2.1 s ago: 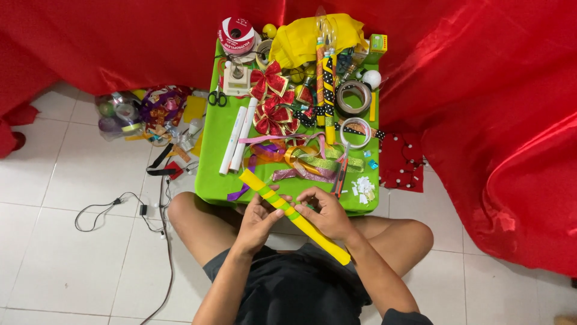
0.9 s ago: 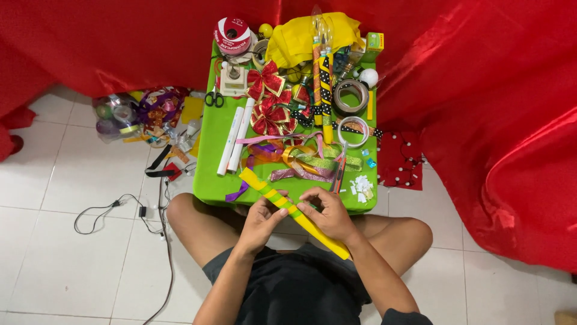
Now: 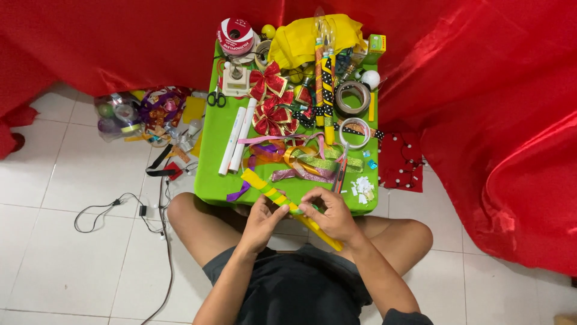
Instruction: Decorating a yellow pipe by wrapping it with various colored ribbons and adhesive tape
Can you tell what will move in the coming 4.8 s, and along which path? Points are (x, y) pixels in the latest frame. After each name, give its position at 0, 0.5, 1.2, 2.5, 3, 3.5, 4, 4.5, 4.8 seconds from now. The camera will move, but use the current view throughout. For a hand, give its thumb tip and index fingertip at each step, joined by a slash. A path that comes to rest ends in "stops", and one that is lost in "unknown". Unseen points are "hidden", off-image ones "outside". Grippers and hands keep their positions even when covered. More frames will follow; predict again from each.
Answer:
yellow pipe: (293, 209) (301, 216) (297, 212) (292, 172) (292, 173) (296, 179) (291, 184) (304, 197) (306, 201)
sheer green ribbon: (287, 204) (289, 207) (279, 202) (283, 173) (286, 174) (288, 179) (290, 184) (298, 194) (300, 198)
left hand: (287, 205)/(285, 194) (289, 211)/(289, 200) (277, 208)/(278, 196) (282, 179)/(276, 168) (283, 180)/(275, 169) (287, 185)/(281, 174) (291, 188)/(285, 179) (293, 199)/(289, 187) (294, 201)/(291, 188)
right hand: (303, 207)/(302, 200) (306, 201)/(307, 192) (305, 213)/(303, 205) (304, 189)/(299, 188) (315, 195)/(311, 194) (330, 189)/(325, 195) (350, 188)/(329, 174) (348, 184)/(331, 170) (335, 187)/(326, 178)

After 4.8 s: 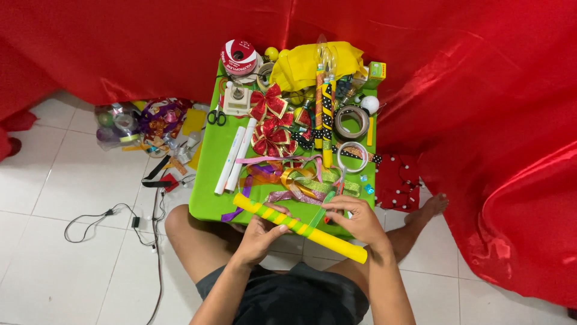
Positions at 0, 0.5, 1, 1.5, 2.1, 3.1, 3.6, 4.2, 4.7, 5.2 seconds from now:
yellow pipe: (300, 227) (288, 209) (284, 210) (275, 205) (280, 210) (288, 200) (282, 197) (280, 201) (282, 206) (280, 209)
sheer green ribbon: (294, 224) (279, 207) (280, 208) (269, 202) (271, 208) (280, 198) (281, 197) (281, 201) (284, 207) (282, 210)
left hand: (287, 228)/(286, 213) (273, 209)/(270, 198) (274, 211)/(269, 195) (261, 206)/(257, 191) (266, 210)/(263, 196) (276, 197)/(272, 190) (275, 196)/(270, 189) (282, 204)/(276, 193) (282, 211)/(277, 199) (282, 215)/(278, 204)
right hand: (330, 214)/(321, 205) (305, 231)/(306, 216) (307, 230)/(306, 229) (314, 233)/(307, 229) (323, 243)/(333, 245) (300, 223)/(300, 221) (304, 221)/(303, 219) (314, 216)/(316, 216) stops

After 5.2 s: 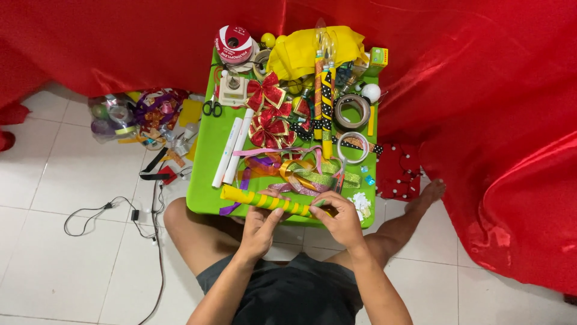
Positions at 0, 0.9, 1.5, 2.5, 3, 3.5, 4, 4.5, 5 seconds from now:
yellow pipe: (279, 203) (274, 213) (277, 209) (266, 200) (263, 193) (247, 195) (231, 197) (227, 200) (227, 201)
sheer green ribbon: (281, 204) (278, 213) (279, 210) (268, 202) (263, 193) (245, 193) (224, 192) (218, 194) (218, 195)
pink satin ribbon: (269, 151) (269, 151) (269, 151) (269, 151) (269, 151) (269, 151) (269, 151) (254, 149) (250, 148)
left hand: (281, 210)/(277, 199) (281, 220)/(280, 209) (280, 216)/(281, 204) (267, 207)/(272, 190) (270, 200)/(270, 186) (250, 194)/(248, 182) (228, 190)/(229, 184) (225, 196)/(225, 185) (225, 197)/(225, 187)
right hand: (311, 209)/(312, 208) (313, 215)/(311, 214) (307, 235)/(302, 218) (294, 226)/(290, 215) (300, 207)/(301, 184) (290, 203)/(307, 170) (267, 166)/(262, 161) (263, 152)/(261, 143) (259, 141)/(257, 137)

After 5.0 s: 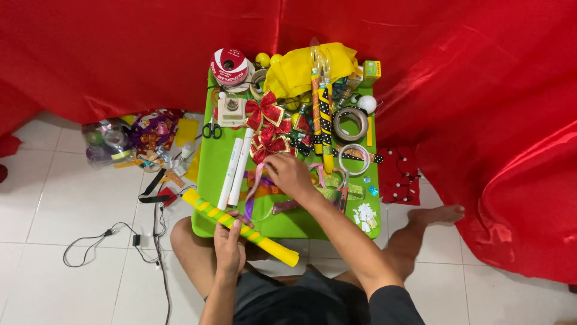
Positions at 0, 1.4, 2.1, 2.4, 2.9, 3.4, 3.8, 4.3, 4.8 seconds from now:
yellow pipe: (240, 227) (241, 237) (274, 239) (286, 240) (289, 238) (287, 236) (288, 238) (289, 239) (300, 244)
sheer green ribbon: (231, 222) (234, 233) (268, 230) (281, 231) (285, 229) (284, 229) (286, 232) (287, 234) (302, 247)
pink satin ribbon: (260, 172) (397, 157) (298, 205) (302, 210) (306, 223) (306, 231) (307, 237) (313, 234) (320, 228)
left hand: (238, 223)/(237, 212) (242, 234)/(240, 222) (282, 240)/(280, 224) (301, 240)/(294, 225) (309, 239)/(300, 227) (306, 237)/(296, 227) (314, 242)/(301, 233) (309, 242)/(300, 228) (300, 237)/(306, 232)
right hand: (269, 165)/(267, 162) (459, 196)/(456, 181) (321, 219)/(328, 220) (319, 240)/(326, 241) (316, 249)/(324, 249) (312, 249)/(316, 253) (314, 231)/(312, 233) (318, 233)/(313, 226) (332, 228)/(331, 221)

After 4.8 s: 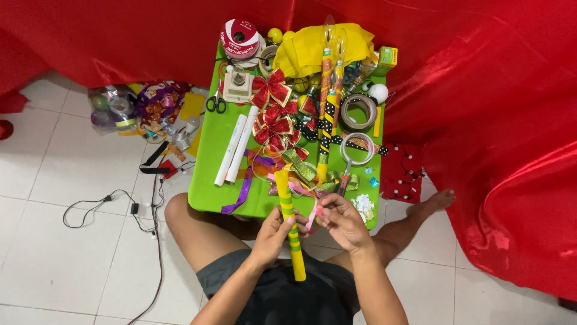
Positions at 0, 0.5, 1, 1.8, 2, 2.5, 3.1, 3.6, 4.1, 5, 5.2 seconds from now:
yellow pipe: (290, 225) (294, 227) (294, 233) (294, 233) (294, 232) (294, 232) (293, 236) (293, 236) (292, 238) (288, 237) (286, 233)
pink satin ribbon: (314, 211) (302, 207) (305, 206) (304, 204) (304, 204) (306, 202) (308, 208) (311, 214) (309, 210) (294, 197) (292, 196)
left hand: (291, 217)/(298, 213) (298, 224)/(302, 216) (302, 229)/(299, 221) (303, 228)/(299, 221) (303, 228)/(299, 221) (303, 228)/(299, 221) (304, 231)/(297, 224) (304, 231)/(298, 224) (303, 232)/(299, 225) (294, 224)/(296, 218) (290, 221)/(294, 216)
right hand: (324, 211)/(324, 204) (308, 212)/(305, 205) (304, 207)/(304, 201) (303, 204)/(305, 199) (303, 204)/(305, 200) (301, 204)/(304, 199) (302, 205)/(304, 186) (303, 203)/(303, 178) (299, 202)/(306, 177) (301, 199)/(298, 189) (299, 202)/(299, 201)

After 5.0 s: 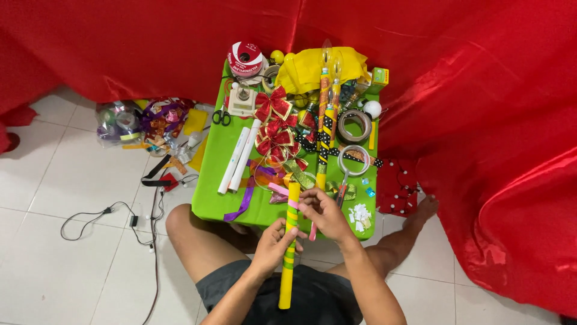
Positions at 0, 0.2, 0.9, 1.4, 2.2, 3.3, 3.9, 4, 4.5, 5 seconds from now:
yellow pipe: (289, 244) (288, 241) (289, 242) (293, 243) (292, 239) (292, 236) (297, 233) (299, 235) (302, 236) (302, 246)
sheer green ribbon: (289, 244) (288, 241) (289, 242) (293, 243) (292, 239) (292, 236) (297, 235) (299, 237) (306, 241) (303, 247)
pink satin ribbon: (296, 205) (294, 204) (296, 202) (300, 204) (298, 202) (298, 204) (298, 209) (299, 215) (300, 222) (292, 222)
left hand: (296, 231)/(298, 226) (291, 228)/(296, 224) (295, 228)/(295, 219) (297, 230)/(303, 220) (297, 231)/(299, 217) (290, 225)/(294, 217) (290, 226)/(299, 221) (287, 225)/(292, 217) (291, 220)/(288, 212) (277, 218)/(279, 211)
right hand: (303, 207)/(300, 198) (301, 210)/(301, 209) (303, 208)/(303, 206) (305, 208)/(307, 208) (304, 209)/(306, 210) (303, 209)/(306, 210) (304, 215)/(308, 214) (301, 220)/(307, 218) (295, 229)/(298, 225) (298, 222)/(301, 221)

